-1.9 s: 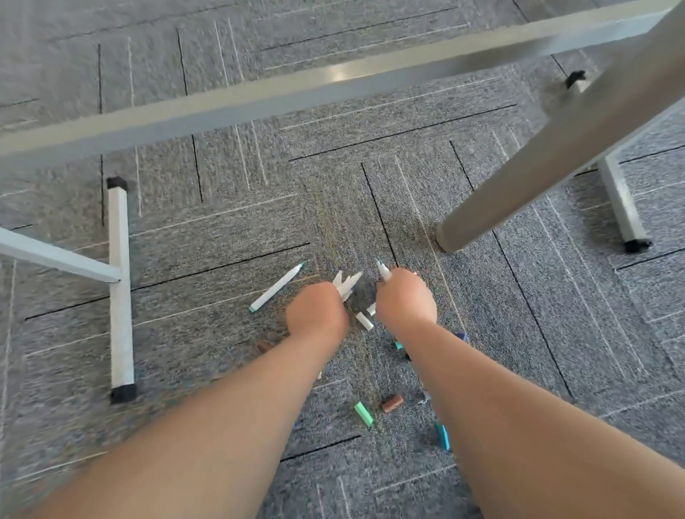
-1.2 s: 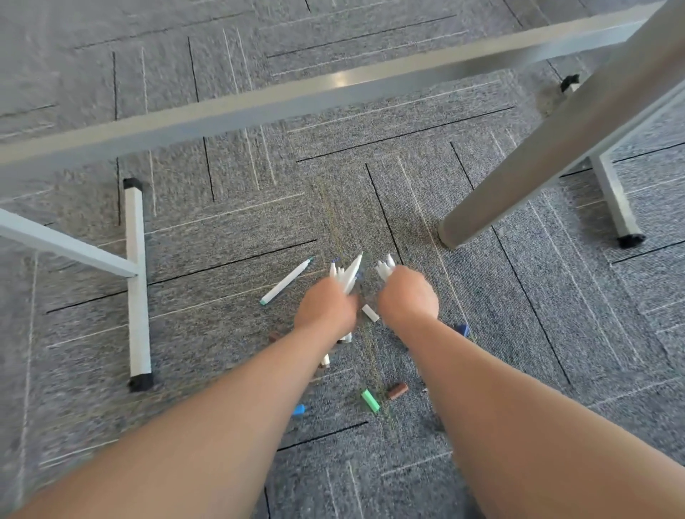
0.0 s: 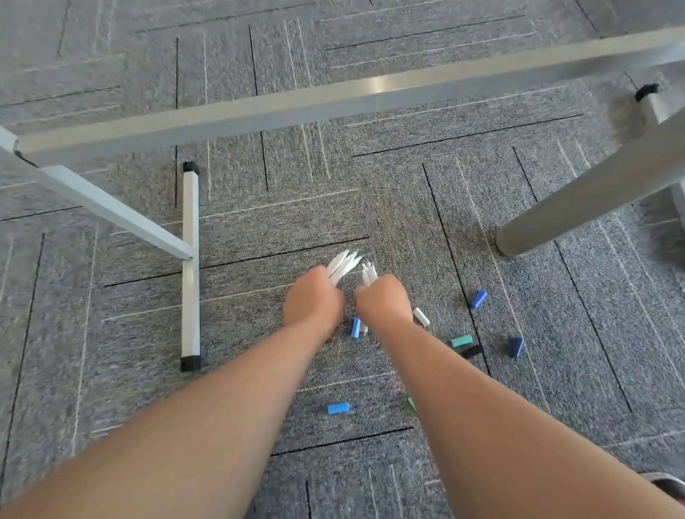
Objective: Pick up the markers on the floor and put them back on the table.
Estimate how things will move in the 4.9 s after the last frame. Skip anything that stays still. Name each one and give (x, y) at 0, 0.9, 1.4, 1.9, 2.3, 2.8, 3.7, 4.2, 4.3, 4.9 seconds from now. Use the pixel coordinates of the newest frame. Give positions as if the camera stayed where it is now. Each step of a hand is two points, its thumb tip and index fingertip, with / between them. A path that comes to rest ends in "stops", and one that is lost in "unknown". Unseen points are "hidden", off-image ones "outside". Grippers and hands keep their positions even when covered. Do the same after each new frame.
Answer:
bunch of white markers: (339, 269) (340, 254) (388, 68) hidden hidden hidden hidden hidden hidden hidden
bunch of white markers: (369, 276) (388, 252) hidden hidden hidden hidden hidden hidden hidden hidden
left hand: (327, 287)/(328, 285) (354, 272)/(340, 275) unknown
right hand: (362, 290)/(366, 299) (381, 266)/(384, 265) unknown

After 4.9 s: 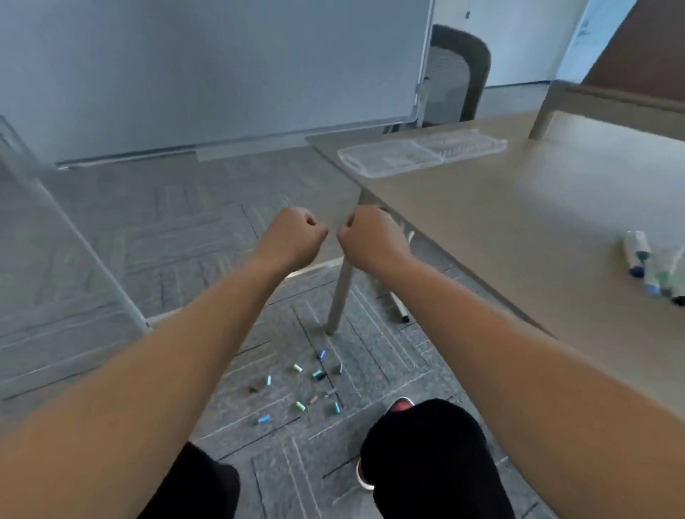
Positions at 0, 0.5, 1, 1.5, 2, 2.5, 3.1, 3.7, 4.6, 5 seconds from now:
left hand: (326, 225)/(320, 240) (269, 352)/(268, 358) (305, 385)/(303, 385) (310, 396)/(311, 392) (312, 385)/(317, 383) (311, 376)/(314, 376) (318, 381)/(320, 370) (307, 372)/(309, 363) (304, 365)/(309, 363) (292, 363)/(294, 362)
right hand: (353, 227)/(355, 238) (308, 352)/(309, 355) (328, 386)/(328, 389) (337, 399)/(336, 399) (333, 390)/(331, 381) (333, 392)/(328, 382) (337, 363)/(342, 366) (336, 369)/(340, 363) (324, 353)/(327, 348) (322, 357)/(325, 345)

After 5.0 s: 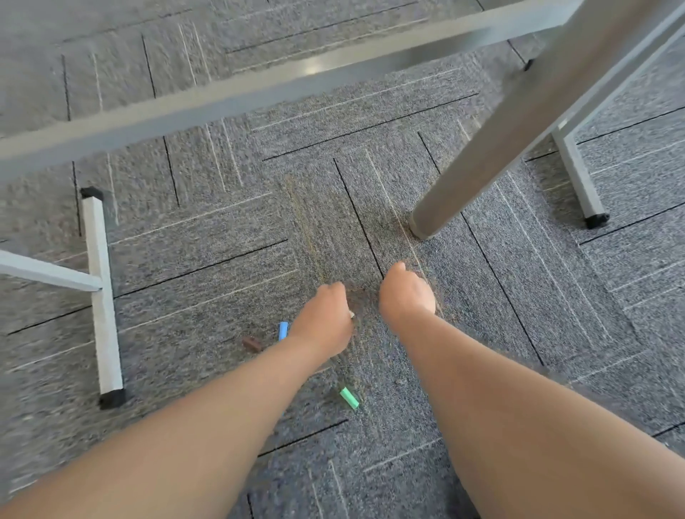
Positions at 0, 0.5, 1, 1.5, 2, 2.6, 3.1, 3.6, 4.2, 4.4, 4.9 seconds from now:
light blue cap: (283, 331) hidden hidden hidden (275, 320) (283, 306) (278, 308) hidden hidden hidden hidden
left hand: (336, 308)/(342, 309) (299, 321)/(301, 318) (285, 339)/(288, 327) (269, 338)/(269, 321) (257, 323)/(266, 320) (241, 339)/(249, 333) (237, 355)/(254, 330) (243, 358)/(251, 336) (250, 412)/(269, 393) (253, 425)/(273, 400) (262, 420)/(273, 402)
right hand: (402, 295)/(408, 264) (371, 306)/(368, 283) (360, 318)/(352, 288) (344, 321)/(342, 292) (320, 327)/(308, 300) (310, 316)/(293, 298) (303, 315)/(289, 287) (307, 332)/(309, 319) (349, 394)/(348, 387) (359, 408)/(353, 393) (347, 409)/(340, 406)

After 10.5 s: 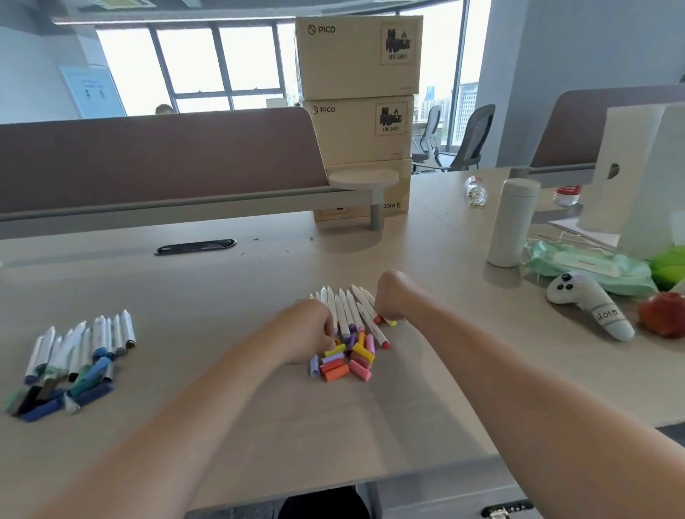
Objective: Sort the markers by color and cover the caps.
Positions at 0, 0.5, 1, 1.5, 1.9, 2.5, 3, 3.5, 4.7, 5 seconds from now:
white marker with yellow end: (378, 307) (388, 297) (338, 261) (301, 291) (296, 296) (308, 282) (376, 287) (380, 302) stops
yellow cap: (335, 350) (337, 348) (307, 264) (283, 269) (287, 268) (300, 255) (367, 269) hidden (364, 280) (364, 280)
white marker with orange end: hidden (361, 304) (361, 304) (361, 304) (361, 304) (361, 304) (361, 304) (362, 304) (362, 323) (359, 325)
left hand: (330, 338)/(330, 343) (323, 343)/(316, 349) (304, 273)/(315, 259) (280, 263)/(284, 257) (283, 260)/(287, 254) (297, 259)/(300, 245) (330, 273)/(332, 267) (334, 276)/(334, 275) (340, 377)/(339, 366) (342, 371)/(335, 371)
right hand: (383, 305)/(378, 307) (395, 295)/(402, 305) (343, 267)/(344, 273) (297, 287)/(303, 297) (295, 294)/(300, 303) (305, 280)/(313, 292) (378, 292)/(382, 291) (370, 298)/(372, 296) (364, 313)/(368, 321) (363, 317)/(366, 325)

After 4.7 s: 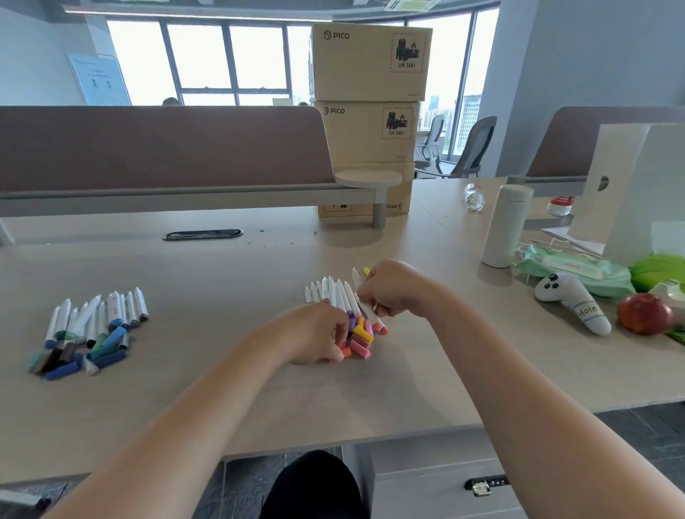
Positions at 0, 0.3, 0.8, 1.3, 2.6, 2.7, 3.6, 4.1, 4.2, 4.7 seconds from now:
white marker with orange end: (366, 300) (364, 301) (346, 304) (345, 311) (374, 298) (378, 304) stops
orange cap: (345, 351) (344, 351) (316, 280) (319, 286) (357, 279) (354, 281) (354, 281) hidden hidden hidden
white marker with red end: (378, 324) (378, 324) (378, 324) (378, 324) (378, 324) (378, 324) (363, 306) (351, 282) (347, 277) (338, 292)
red cap: (332, 343) (332, 343) (332, 343) (332, 343) (332, 343) (332, 343) (338, 341) (324, 257) (316, 247) (307, 258)
left hand: (342, 353)/(341, 344) (343, 349)/(337, 349) (311, 280)/(316, 282) (308, 275)/(322, 276) (328, 289)/(334, 290) (330, 295)/(332, 297) (336, 341)/(329, 340) (322, 256)/(327, 251) (314, 246)/(319, 240) (303, 249)/(304, 250)
right hand: (366, 298)/(369, 305) (365, 301)/(367, 309) (345, 298)/(346, 302) (335, 306)/(335, 304) (374, 290)/(378, 289) (369, 293)/(375, 295) (379, 307)/(381, 306) (348, 278)/(347, 274) (339, 273)/(339, 272) (326, 282)/(328, 284)

